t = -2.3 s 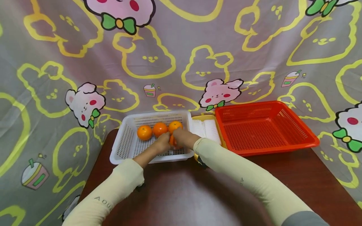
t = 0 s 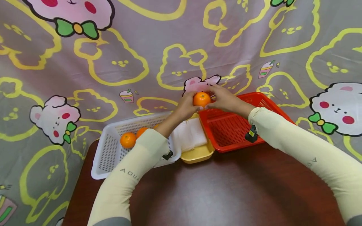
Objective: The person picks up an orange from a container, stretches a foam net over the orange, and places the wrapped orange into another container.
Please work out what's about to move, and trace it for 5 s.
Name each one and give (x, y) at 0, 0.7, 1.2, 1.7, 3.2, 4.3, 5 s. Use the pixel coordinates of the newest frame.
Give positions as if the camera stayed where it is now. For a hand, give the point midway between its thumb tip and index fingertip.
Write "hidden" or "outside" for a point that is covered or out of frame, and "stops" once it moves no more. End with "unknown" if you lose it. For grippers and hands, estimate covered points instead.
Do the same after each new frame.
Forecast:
orange: (202, 100) (209, 117) (206, 154) (204, 176) (203, 179) stops
white foam net: (184, 136) (184, 136) (184, 136) (184, 136) (183, 134) (184, 122) (192, 129)
left hand: (201, 100) (210, 117) (206, 156) (205, 176) (202, 179) (202, 180) (198, 165)
right hand: (204, 100) (213, 118) (209, 156) (207, 176) (183, 132) (189, 121) (200, 130)

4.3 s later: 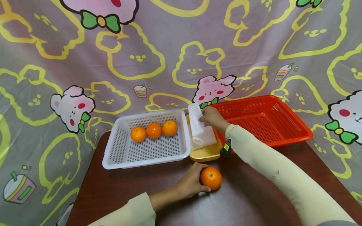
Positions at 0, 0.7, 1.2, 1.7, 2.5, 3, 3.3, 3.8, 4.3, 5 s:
white foam net: (196, 120) (206, 127) (216, 147) (209, 155) (207, 158) (215, 155) (215, 154) (213, 154) (215, 158) (213, 172)
left hand: (209, 179) (207, 164) (208, 150) (205, 153) (211, 153) (206, 146) (206, 151) (206, 155) (200, 155) (196, 169)
right hand: (200, 119) (211, 129) (215, 149) (217, 161) (210, 157) (210, 152) (210, 153) (216, 152) (221, 155) (218, 168)

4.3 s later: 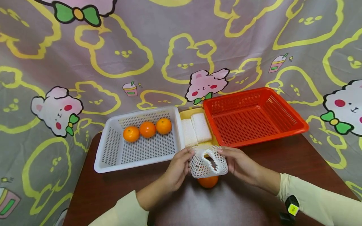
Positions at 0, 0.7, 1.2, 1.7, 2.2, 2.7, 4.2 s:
orange: (208, 178) (208, 178) (210, 175) (210, 172) (209, 170) (204, 166) (214, 152)
white foam net: (208, 162) (207, 174) (209, 175) (209, 172) (209, 171) (204, 168) (214, 154)
left hand: (195, 153) (192, 167) (196, 167) (197, 164) (199, 162) (201, 155) (207, 147)
right hand: (216, 152) (214, 166) (216, 167) (217, 162) (214, 162) (214, 163) (216, 151)

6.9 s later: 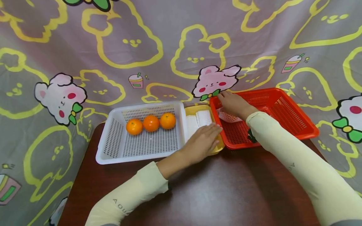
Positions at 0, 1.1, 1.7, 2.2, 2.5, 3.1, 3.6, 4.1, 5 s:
orange: (167, 121) (167, 120) (166, 115) (179, 120) (196, 136) (213, 161) (212, 179) stops
white foam net: (192, 124) (192, 124) (192, 124) (192, 124) (192, 124) (192, 124) (192, 124) (192, 124) (193, 131)
left hand: (220, 134) (166, 121) (166, 115) (179, 120) (196, 136) (213, 160) (212, 178) stops
right hand: (219, 104) (168, 121) (169, 115) (182, 119) (200, 135) (218, 160) (216, 179) (216, 181) (193, 125)

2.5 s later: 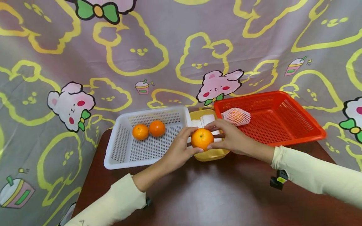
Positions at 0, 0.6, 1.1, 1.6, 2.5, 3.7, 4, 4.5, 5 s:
orange: (202, 139) (220, 164) (220, 183) stops
white foam net: (196, 124) (196, 124) (196, 124) (196, 124) (200, 133) (199, 127) (209, 124) (235, 147) (232, 155)
left hand: (202, 139) (219, 163) (219, 182) (220, 185) (220, 182) (220, 183) (221, 175) (218, 151) (215, 158)
right hand: (206, 139) (225, 164) (223, 183) (223, 185) (199, 130) (200, 125) (208, 124) (224, 152) (221, 161)

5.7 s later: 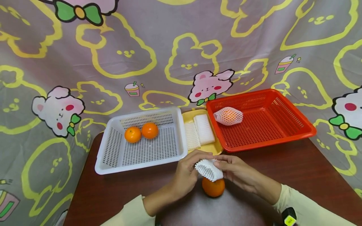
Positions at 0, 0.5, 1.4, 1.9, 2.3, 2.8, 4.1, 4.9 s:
orange: (213, 186) (213, 186) (213, 186) (213, 186) (214, 184) (213, 182) (209, 175) (214, 167)
white foam net: (209, 169) (214, 167) (216, 166) (215, 181) (214, 184) (213, 183) (209, 177) (214, 169)
left hand: (209, 161) (209, 160) (200, 152) (198, 171) (199, 175) (201, 173) (200, 167) (198, 157)
right hand: (212, 162) (211, 168) (225, 159) (221, 170) (220, 174) (222, 172) (219, 167) (217, 169)

